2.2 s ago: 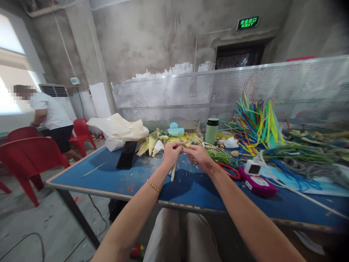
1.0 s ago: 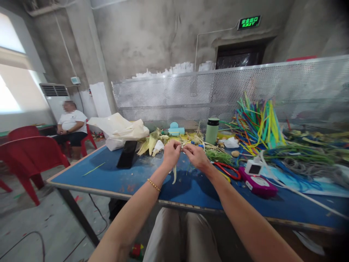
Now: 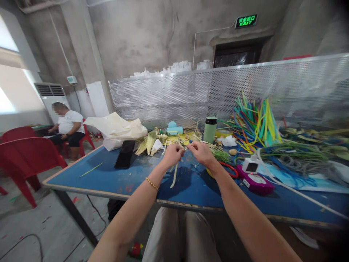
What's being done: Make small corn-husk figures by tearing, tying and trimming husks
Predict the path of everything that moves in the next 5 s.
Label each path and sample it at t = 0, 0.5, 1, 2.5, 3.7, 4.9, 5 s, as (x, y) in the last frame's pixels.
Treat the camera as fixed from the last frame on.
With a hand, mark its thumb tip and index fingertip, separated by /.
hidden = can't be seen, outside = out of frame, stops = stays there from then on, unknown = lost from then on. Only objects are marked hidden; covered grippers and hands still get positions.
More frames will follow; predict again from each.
left hand: (183, 151)/(183, 156) (184, 153)/(185, 156) (185, 152)/(183, 156) (184, 149)/(186, 151) (176, 148)/(176, 147) (181, 148)/(181, 147) (181, 147)/(181, 147)

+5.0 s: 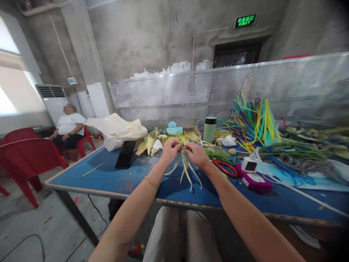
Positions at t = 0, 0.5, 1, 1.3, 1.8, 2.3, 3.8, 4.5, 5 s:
left hand: (181, 147)/(181, 147) (183, 147)/(183, 146) (181, 148)/(181, 147) (180, 147)/(181, 146) (181, 149)/(182, 147) (188, 153)/(184, 151) (183, 150)/(182, 144) (180, 148)/(181, 151) (180, 149)/(180, 148)

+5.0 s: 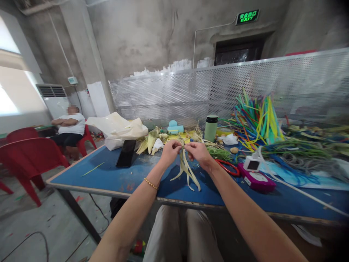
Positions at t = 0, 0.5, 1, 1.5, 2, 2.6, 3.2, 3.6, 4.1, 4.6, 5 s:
left hand: (180, 148)/(180, 147) (182, 150)/(183, 149) (184, 149)/(183, 150) (178, 150)/(179, 151) (178, 148)/(178, 150) (183, 146)/(184, 148) (187, 147)/(185, 149) (188, 147)/(187, 150) (188, 146)/(188, 150) (192, 151)/(188, 149) (187, 147)/(187, 151)

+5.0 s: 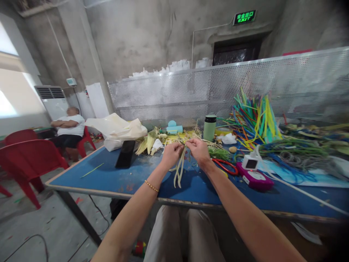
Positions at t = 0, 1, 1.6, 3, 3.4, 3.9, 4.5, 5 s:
pale corn-husk figure with loose strips: (183, 154) (181, 154) (180, 155) (176, 154) (177, 154) (173, 152) (168, 151) (167, 152)
left hand: (186, 147)/(186, 151) (178, 148)/(179, 152) (177, 150)/(180, 152) (181, 148)/(180, 151) (182, 148)/(180, 150) (177, 144)/(176, 145) (174, 140)/(174, 140) (170, 139)/(171, 137)
right hand: (185, 142)/(186, 145) (184, 147)/(184, 150) (184, 149)/(183, 150) (183, 149)/(182, 151) (187, 145)/(185, 144) (213, 167)/(213, 164) (214, 167)/(216, 168) (215, 172)/(216, 164)

